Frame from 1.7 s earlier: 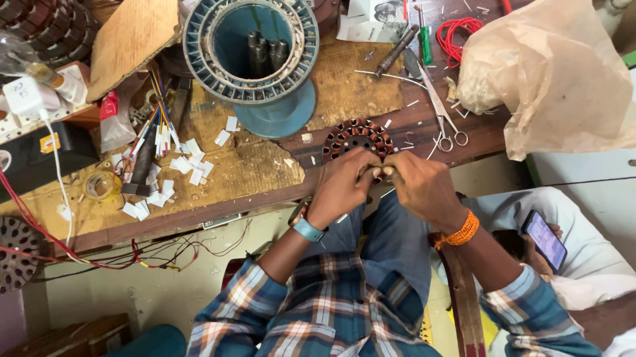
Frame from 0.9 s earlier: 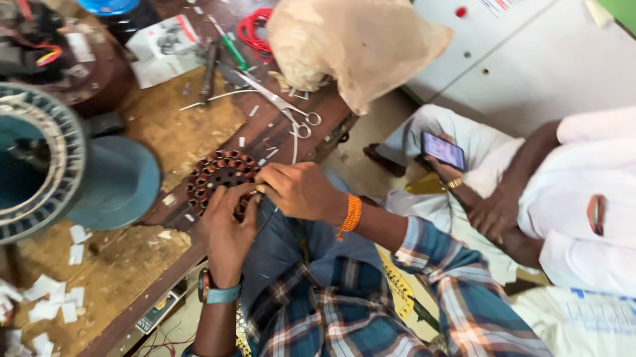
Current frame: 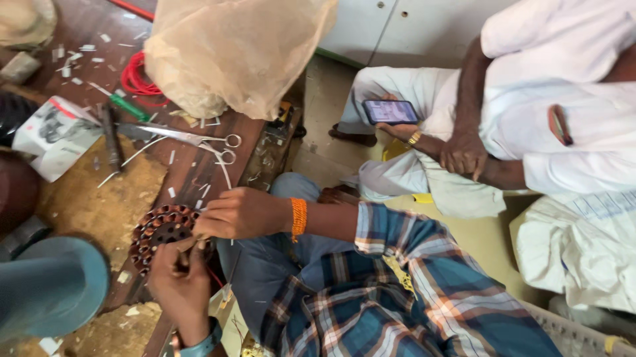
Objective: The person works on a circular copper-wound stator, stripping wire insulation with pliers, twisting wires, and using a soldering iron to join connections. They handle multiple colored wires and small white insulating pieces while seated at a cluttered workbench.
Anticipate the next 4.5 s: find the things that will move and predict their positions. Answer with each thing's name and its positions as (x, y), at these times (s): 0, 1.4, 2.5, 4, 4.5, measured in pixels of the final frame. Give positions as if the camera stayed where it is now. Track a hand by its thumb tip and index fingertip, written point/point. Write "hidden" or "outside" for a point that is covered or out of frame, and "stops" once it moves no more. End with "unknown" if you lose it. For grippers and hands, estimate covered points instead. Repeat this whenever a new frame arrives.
yellow lead wire: hidden hidden (268, 248) (271, 246) (253, 253)
red lead wire with white sleeve: hidden (216, 238) (233, 235) (213, 260) (148, 316)
left hand: (199, 247)/(194, 240) (232, 252)/(170, 238) (250, 256)/(246, 248) (237, 280)/(245, 268) (224, 305)/(200, 298)
right hand: (212, 230)/(200, 225) (341, 194)/(337, 173) (277, 243)/(273, 240) (300, 221)/(300, 220) (288, 225)/(287, 224)

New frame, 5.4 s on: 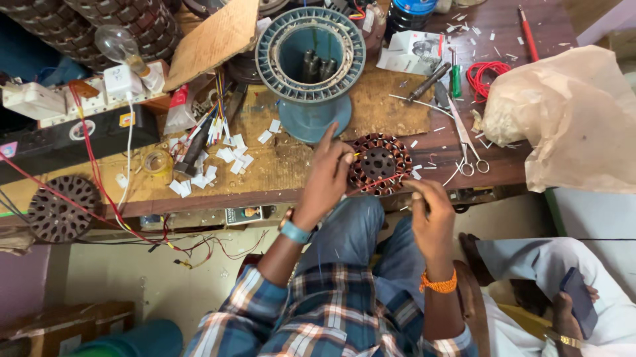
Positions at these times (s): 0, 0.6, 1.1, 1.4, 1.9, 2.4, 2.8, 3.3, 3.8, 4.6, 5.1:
yellow lead wire: (357, 156) (345, 171) (381, 178) (391, 184) (397, 182) (392, 187) (397, 192) (396, 194) (392, 189) stops
left hand: (349, 155)/(349, 154) (338, 172)/(340, 170) (378, 183)/(378, 177) (386, 190)/(394, 178) (386, 187)/(394, 178) (377, 196)/(388, 185) (387, 195)/(396, 184) stops
right hand: (415, 195)/(408, 183) (397, 184)/(400, 179) (403, 195)/(407, 191) (417, 199)/(416, 196) (408, 206)/(408, 203) (413, 204)/(414, 201) (418, 205)/(420, 201) (423, 206)/(423, 204) (428, 211)/(427, 203) (404, 180)/(409, 174) (406, 182)/(410, 176)

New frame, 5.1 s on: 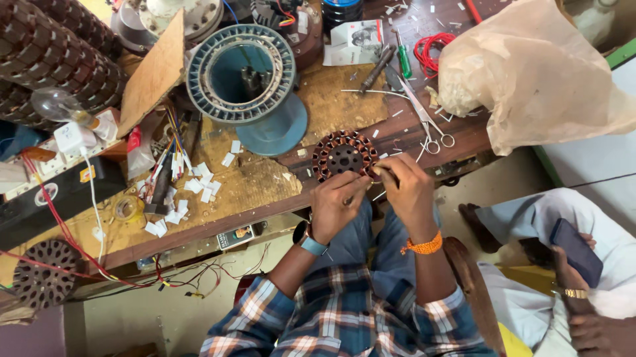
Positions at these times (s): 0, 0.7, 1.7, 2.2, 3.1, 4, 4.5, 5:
yellow lead wire: (368, 181) (377, 187) (376, 190) (379, 190) (362, 188) stops
right hand: (380, 171)/(382, 165) (380, 195)/(383, 187) (384, 196)/(389, 189) (390, 185)/(394, 180) (382, 174)/(387, 168) (384, 178)/(385, 173) (381, 182)/(381, 176) (381, 175)/(383, 170)

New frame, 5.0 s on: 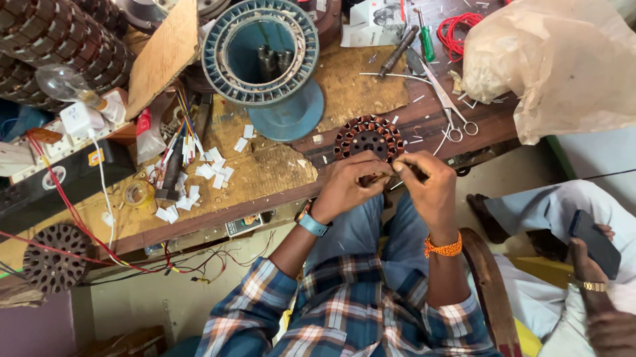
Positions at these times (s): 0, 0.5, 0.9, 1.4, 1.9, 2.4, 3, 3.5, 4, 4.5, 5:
yellow lead wire: (378, 177) (377, 176) (376, 179) (372, 180) (372, 176) (371, 177) (373, 174) (364, 182) stops
left hand: (385, 181)/(390, 170) (387, 180)/(388, 166) (384, 183)/(386, 169) (376, 182)/(379, 169) (378, 184)/(382, 168) (379, 180)/(384, 168) (387, 177)/(385, 166) (360, 245)/(366, 244) (365, 253)/(372, 241) unknown
right hand: (398, 164)/(399, 159) (394, 188)/(396, 180) (394, 182)/(396, 174) (384, 180)/(386, 174) (388, 171)/(392, 165) (389, 175)/(392, 169) (448, 177)/(435, 180) (513, 259)/(517, 259) (540, 328)/(528, 336) unknown

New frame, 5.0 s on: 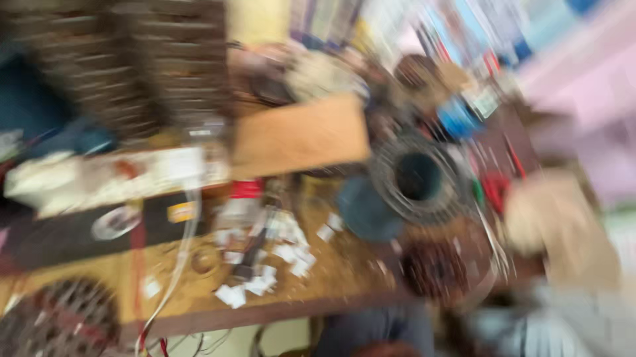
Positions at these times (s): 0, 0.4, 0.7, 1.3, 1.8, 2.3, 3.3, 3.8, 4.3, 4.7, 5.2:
copper-wound circular stator: (433, 268) (433, 268) (433, 268) (433, 268) (405, 262) (403, 259) stops
yellow lead wire: (440, 301) (440, 301) (440, 301) (440, 301) (412, 292) (425, 283) (415, 281) hidden hidden hidden hidden
left hand: (414, 353)/(420, 339) outside/(387, 353) (363, 347)/(369, 335) (400, 352)/(407, 339) (408, 294)/(408, 279) (419, 287)/(421, 278) (416, 283)/(418, 277) (416, 276)/(414, 270) (412, 277)/(408, 271) (413, 279)/(409, 271) (417, 284)/(416, 275)

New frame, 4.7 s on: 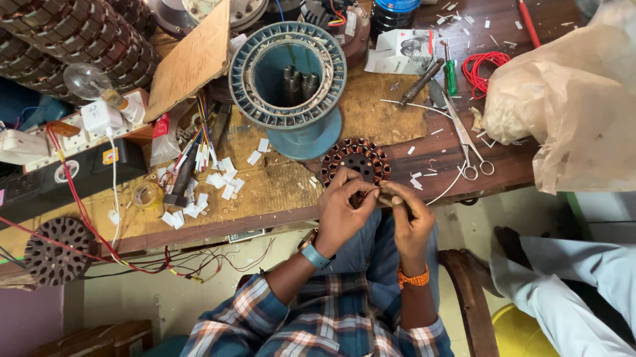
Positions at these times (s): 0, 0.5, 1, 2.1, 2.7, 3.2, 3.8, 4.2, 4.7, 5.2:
left hand: (376, 193)/(372, 185) (379, 197)/(378, 189) (383, 199)/(384, 192) (381, 197)/(385, 191) (379, 203)/(385, 195) (375, 201)/(382, 194) (376, 199)/(381, 194) (378, 204)/(383, 198) (375, 197)/(378, 193) (371, 199)/(380, 192)
right hand: (397, 197)/(388, 185) (398, 189)/(392, 178) (403, 194)/(404, 189) (396, 195)/(394, 189) (415, 205)/(407, 191) (401, 201)/(395, 197) (397, 197)/(393, 191) (399, 201)/(391, 211) (393, 197)/(393, 191) (394, 202)/(398, 189)

